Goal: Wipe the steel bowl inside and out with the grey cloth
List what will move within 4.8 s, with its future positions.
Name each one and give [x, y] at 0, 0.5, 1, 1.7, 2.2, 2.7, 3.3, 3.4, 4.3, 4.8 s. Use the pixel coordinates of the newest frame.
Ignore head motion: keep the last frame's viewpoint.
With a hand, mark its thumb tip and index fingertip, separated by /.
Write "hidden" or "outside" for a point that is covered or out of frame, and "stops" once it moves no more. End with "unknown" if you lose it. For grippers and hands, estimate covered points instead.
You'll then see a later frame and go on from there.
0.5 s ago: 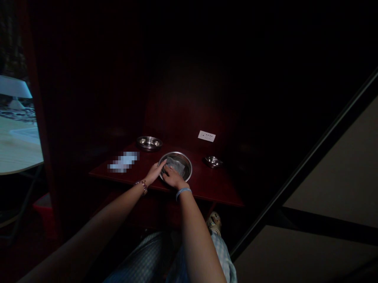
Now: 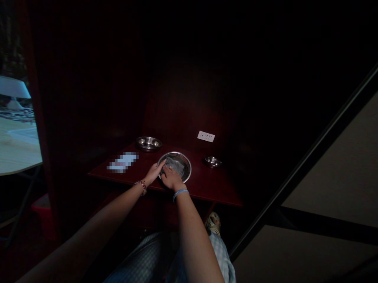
large steel bowl: [175, 167] [175, 168] [175, 167] [174, 167] [174, 167] [174, 167] [175, 168] [174, 167] [176, 169] [178, 157]
grey cloth: [175, 166] [175, 166] [175, 166] [175, 166] [176, 169] [177, 171] [179, 175] [173, 174] [178, 178] [181, 180]
left hand: [166, 160]/[168, 162] [166, 161]/[168, 162] [166, 161]/[168, 162] [166, 160]/[167, 162] [163, 159]/[165, 160] [165, 160]/[167, 160] [165, 160]/[167, 161] [165, 159]/[166, 161] [164, 159]/[167, 160] [158, 156]/[163, 155]

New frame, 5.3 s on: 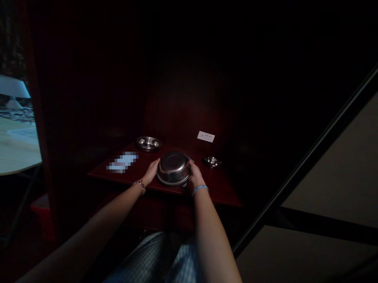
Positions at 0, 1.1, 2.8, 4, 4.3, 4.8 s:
large steel bowl: [174, 168] [169, 171] hidden hidden [170, 177] [171, 176]
grey cloth: [186, 183] [189, 166] [170, 160] [167, 164] [166, 167] [160, 169]
right hand: [189, 160]/[185, 161] [192, 155]/[189, 158] [171, 162]/[176, 154] [169, 164]/[170, 157] [164, 166]/[167, 158] [157, 173]/[160, 163]

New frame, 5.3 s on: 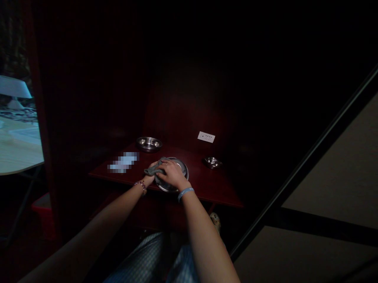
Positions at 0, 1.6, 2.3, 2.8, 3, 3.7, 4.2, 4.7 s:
grey cloth: [155, 169] [174, 162] [172, 164] [177, 166] [179, 167] [180, 177] [181, 174] [176, 173]
right hand: [157, 173]/[155, 169] [176, 160]/[175, 153] [175, 163]/[176, 157] [180, 163]/[184, 162] [181, 163]/[186, 166] [185, 167]/[187, 174] [175, 175]/[188, 170] [171, 183]/[183, 169]

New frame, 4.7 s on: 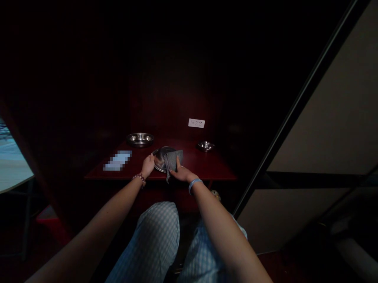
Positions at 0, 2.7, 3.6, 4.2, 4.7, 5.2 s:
large steel bowl: [166, 160] [166, 158] [169, 157] [171, 154] [170, 157] [173, 157]
grey cloth: [172, 161] [182, 152] [185, 155] [188, 154] [187, 155] [191, 157]
right hand: [169, 171]/[178, 157] [186, 149]/[179, 149] [185, 153]/[180, 155] [186, 153]/[180, 152] [185, 154]/[182, 155] [187, 155]/[183, 156]

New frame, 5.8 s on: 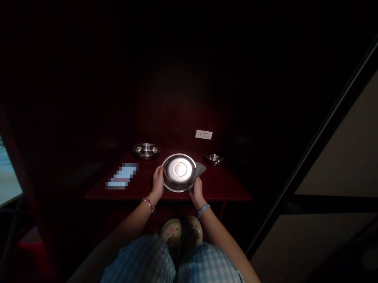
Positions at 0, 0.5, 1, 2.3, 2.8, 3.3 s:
grey cloth: [198, 171] [202, 174] [198, 172] [193, 169] [173, 169] [184, 166]
right hand: [193, 172]/[192, 173] [196, 172]/[193, 170] [195, 172]/[190, 172] [194, 168]/[194, 161] [164, 184]/[160, 170] [174, 171]/[174, 160]

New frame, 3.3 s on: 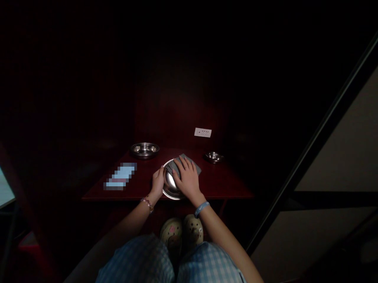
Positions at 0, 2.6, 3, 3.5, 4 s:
large steel bowl: [177, 178] [176, 168] stops
grey cloth: [184, 165] hidden [190, 171] stops

